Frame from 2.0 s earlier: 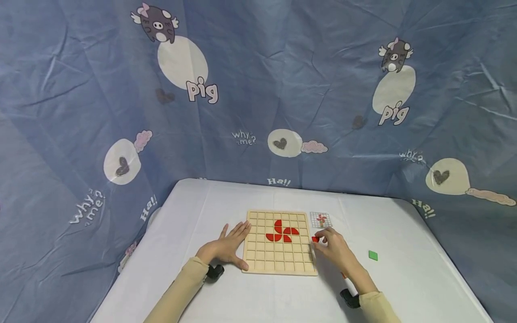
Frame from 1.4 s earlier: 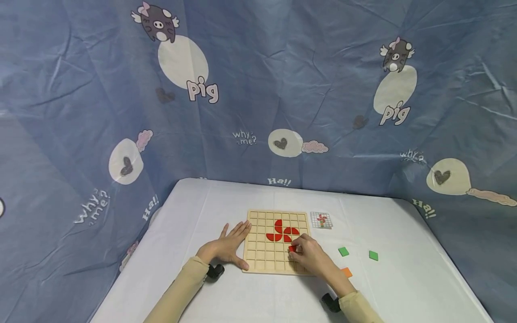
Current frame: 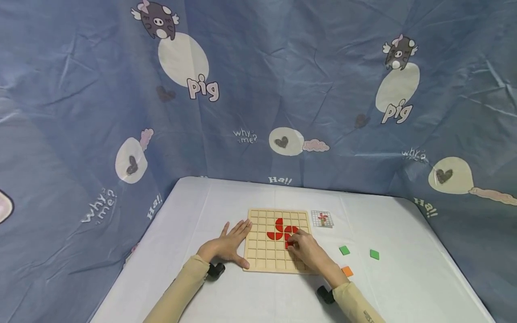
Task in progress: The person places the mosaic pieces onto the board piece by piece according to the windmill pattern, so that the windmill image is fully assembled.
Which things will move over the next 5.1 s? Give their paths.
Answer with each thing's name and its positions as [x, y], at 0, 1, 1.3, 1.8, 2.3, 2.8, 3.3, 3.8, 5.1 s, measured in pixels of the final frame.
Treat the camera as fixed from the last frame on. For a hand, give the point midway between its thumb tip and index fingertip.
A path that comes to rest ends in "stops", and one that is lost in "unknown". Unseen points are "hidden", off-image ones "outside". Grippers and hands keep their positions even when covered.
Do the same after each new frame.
green square tile: [375, 255] [375, 255] [375, 255] [375, 255] [374, 253] [372, 253] [369, 250] [341, 237] [281, 245]
right hand: [282, 245] [306, 239] [328, 239] [363, 249] [371, 254] [369, 255] [365, 251] [335, 237] [276, 246]

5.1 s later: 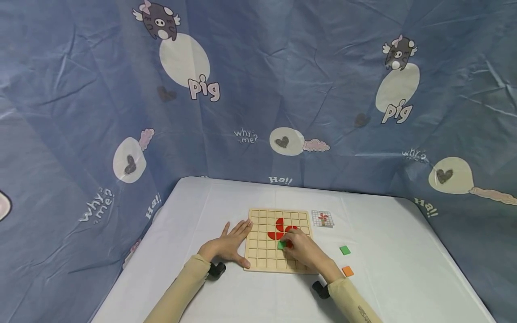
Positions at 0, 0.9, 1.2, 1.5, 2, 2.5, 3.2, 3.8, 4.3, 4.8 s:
orange square tile: [348, 271] [348, 271] [348, 271] [348, 271] [348, 271] [348, 270] [347, 269] [346, 268] [342, 265] [316, 254]
right hand: [277, 246] [275, 245] [274, 245] [275, 245] [291, 246] [330, 256] [341, 271] [341, 270] [338, 267] [311, 255]

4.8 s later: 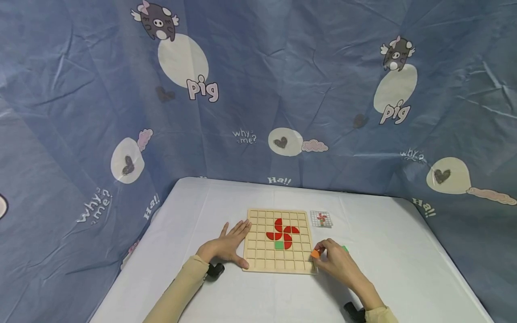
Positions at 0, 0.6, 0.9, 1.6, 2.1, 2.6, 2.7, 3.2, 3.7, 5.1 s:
orange square tile: [315, 255] [287, 253] [280, 253] stops
right hand: [309, 256] [282, 254] [274, 254] [273, 253] [273, 253] [272, 254] [272, 254] [284, 247] [319, 242] [339, 252]

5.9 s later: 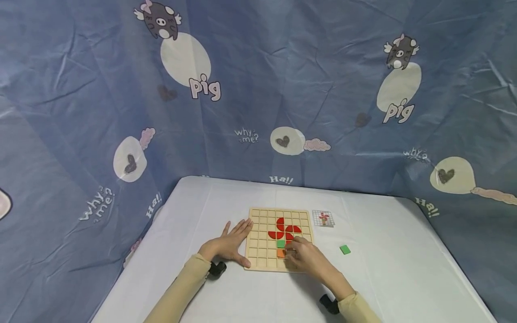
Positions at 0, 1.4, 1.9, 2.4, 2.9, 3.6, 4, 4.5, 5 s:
green square tile: [345, 249] [345, 249] [345, 249] [345, 249] [345, 248] [344, 248] [333, 246] [292, 255] [282, 261]
right hand: [281, 254] [279, 252] [314, 245] [341, 248] [341, 250] [338, 251] [327, 247] [288, 256] [275, 263]

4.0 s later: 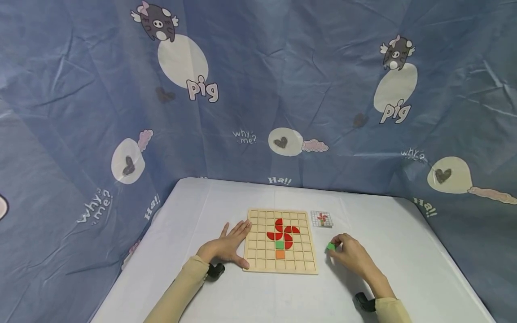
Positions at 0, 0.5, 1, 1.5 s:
green square tile: [331, 247] [290, 256] [280, 262] [279, 265]
right hand: [325, 248] [286, 257] [273, 264] [273, 265]

